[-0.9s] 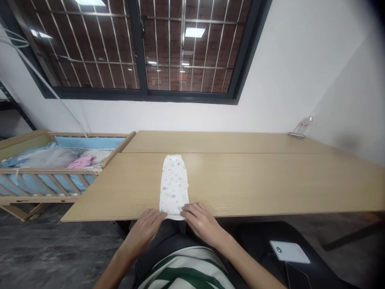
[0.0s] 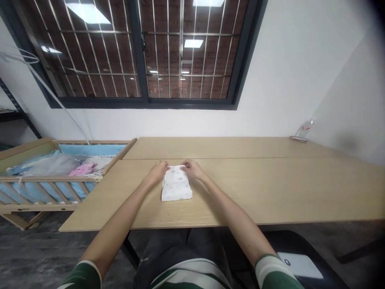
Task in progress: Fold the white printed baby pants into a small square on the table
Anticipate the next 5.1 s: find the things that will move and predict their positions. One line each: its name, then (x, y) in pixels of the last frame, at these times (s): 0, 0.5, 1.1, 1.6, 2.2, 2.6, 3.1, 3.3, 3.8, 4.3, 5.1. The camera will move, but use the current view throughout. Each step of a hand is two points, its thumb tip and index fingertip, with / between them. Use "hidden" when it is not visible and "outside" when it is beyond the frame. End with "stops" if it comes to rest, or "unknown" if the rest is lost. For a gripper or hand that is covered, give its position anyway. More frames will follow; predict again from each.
white printed baby pants: (176, 184) (176, 183) (177, 185) (176, 185) (176, 186) (178, 183) (177, 181) (177, 180) (178, 178) (177, 180) (180, 174)
left hand: (170, 167)/(169, 170) (184, 198)/(177, 187) (185, 210)/(178, 198) (170, 202)/(172, 197) (167, 195)/(167, 198) (169, 187)/(169, 187) (166, 183)/(164, 186) (166, 182)/(162, 177) (183, 184)/(175, 173) (179, 188)/(171, 174) (171, 177)/(172, 175)
right hand: (181, 168)/(180, 167) (176, 170)/(174, 163) (169, 186)/(164, 179) (176, 179)/(173, 173) (186, 199)/(180, 194) (186, 181)/(185, 183) (184, 176)/(188, 176) (185, 175)/(188, 171) (176, 185)/(173, 174) (179, 189)/(181, 172) (187, 172)/(184, 165)

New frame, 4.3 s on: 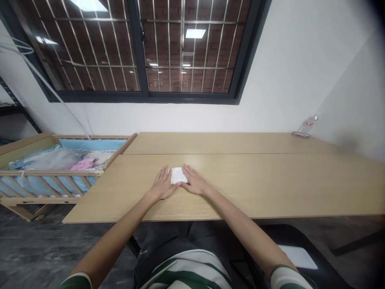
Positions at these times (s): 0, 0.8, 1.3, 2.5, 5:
white printed baby pants: (177, 175) (180, 169) (178, 183) (178, 184) (118, 259)
left hand: (179, 183)/(172, 169) (171, 172)/(172, 170) (173, 187)/(168, 183) (190, 205)/(181, 190) (100, 249)/(102, 255)
right hand: (179, 184)/(181, 167) (187, 167)/(185, 161) (178, 173)/(181, 164) (177, 179)/(173, 170) (137, 251)/(139, 236)

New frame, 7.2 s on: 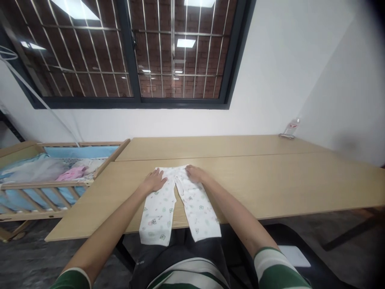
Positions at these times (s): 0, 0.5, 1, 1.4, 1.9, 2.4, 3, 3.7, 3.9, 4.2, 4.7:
white printed baby pants: (179, 201) (178, 192) (175, 191) (174, 191) (162, 192) (160, 195) (159, 191) (160, 195) (161, 195) (168, 196) (167, 196)
left hand: (166, 178)/(163, 171) (172, 171)/(170, 166) (219, 218)/(211, 213) (209, 209)/(209, 216) (164, 210)/(163, 222) (143, 221)/(139, 234) (164, 244)/(161, 228) (166, 241)/(164, 222) (169, 240)/(166, 222) (171, 239)/(173, 223) (151, 231)/(161, 227)

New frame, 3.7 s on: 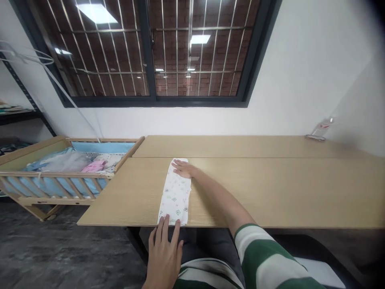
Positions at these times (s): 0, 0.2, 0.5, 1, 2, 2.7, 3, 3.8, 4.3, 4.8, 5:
white printed baby pants: (176, 193) (177, 193) (184, 194) (185, 194) (188, 184) (188, 184) (188, 184) (188, 186) (189, 188) (189, 182) (188, 182)
left hand: (182, 239)/(180, 219) (185, 238)/(182, 219) (188, 237)/(189, 222) (168, 227)/(177, 224) (180, 165)/(178, 168) (197, 215)/(192, 203) (195, 216)/(190, 203) (179, 203)/(180, 200) (182, 201)/(180, 199) (179, 179)/(176, 183) (178, 179)/(176, 182)
right hand: (173, 170)/(171, 163) (175, 170)/(172, 164) (180, 172)/(176, 165) (195, 235)/(187, 217) (190, 168)/(191, 166) (174, 208)/(161, 199) (175, 197)/(168, 188) (189, 185)/(185, 176) (199, 195)/(195, 196) (195, 179)/(197, 179) (196, 177)/(199, 173)

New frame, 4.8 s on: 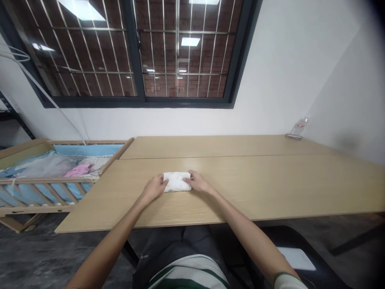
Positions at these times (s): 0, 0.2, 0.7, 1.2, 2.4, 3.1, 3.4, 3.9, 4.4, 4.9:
white printed baby pants: (177, 181) (177, 181) (177, 177) (175, 182) (175, 181) (175, 187) (175, 187) (175, 187) (176, 187) (142, 238)
left hand: (168, 179)/(164, 183) (167, 179)/(164, 182) (179, 181)/(172, 167) (178, 185)/(171, 173) (169, 182)/(163, 176) (187, 206)/(179, 194) (188, 208)/(179, 197) (187, 207)/(180, 194) (169, 187)/(161, 191) (139, 227)/(128, 236)
right hand: (183, 178)/(186, 178) (184, 176)/(187, 172) (177, 179)/(176, 166) (177, 181)/(178, 171) (178, 167)/(179, 158) (170, 189)/(162, 181) (169, 198)/(161, 192) (173, 184)/(168, 177) (178, 173)/(177, 170) (150, 218)/(155, 212)

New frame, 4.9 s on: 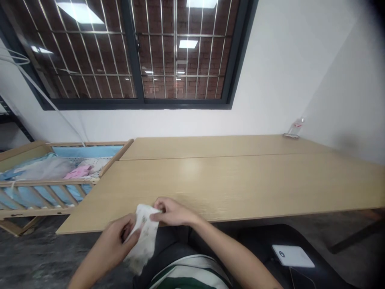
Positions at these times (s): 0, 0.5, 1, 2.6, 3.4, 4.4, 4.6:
white printed baby pants: (143, 237) (116, 269) (125, 270) (140, 207) (179, 199) (178, 188) (176, 188)
left hand: (141, 227)/(130, 236) (109, 276)/(106, 272) (121, 264)/(122, 267) (84, 167)/(88, 163) (168, 169)/(168, 166) (205, 196)/(198, 193) (221, 218)/(212, 215)
right hand: (151, 217)/(156, 212) (122, 252)/(122, 255) (133, 244)/(129, 251) (186, 169)/(179, 165) (193, 167)/(190, 165) (191, 161)/(193, 159) (191, 162)/(191, 163)

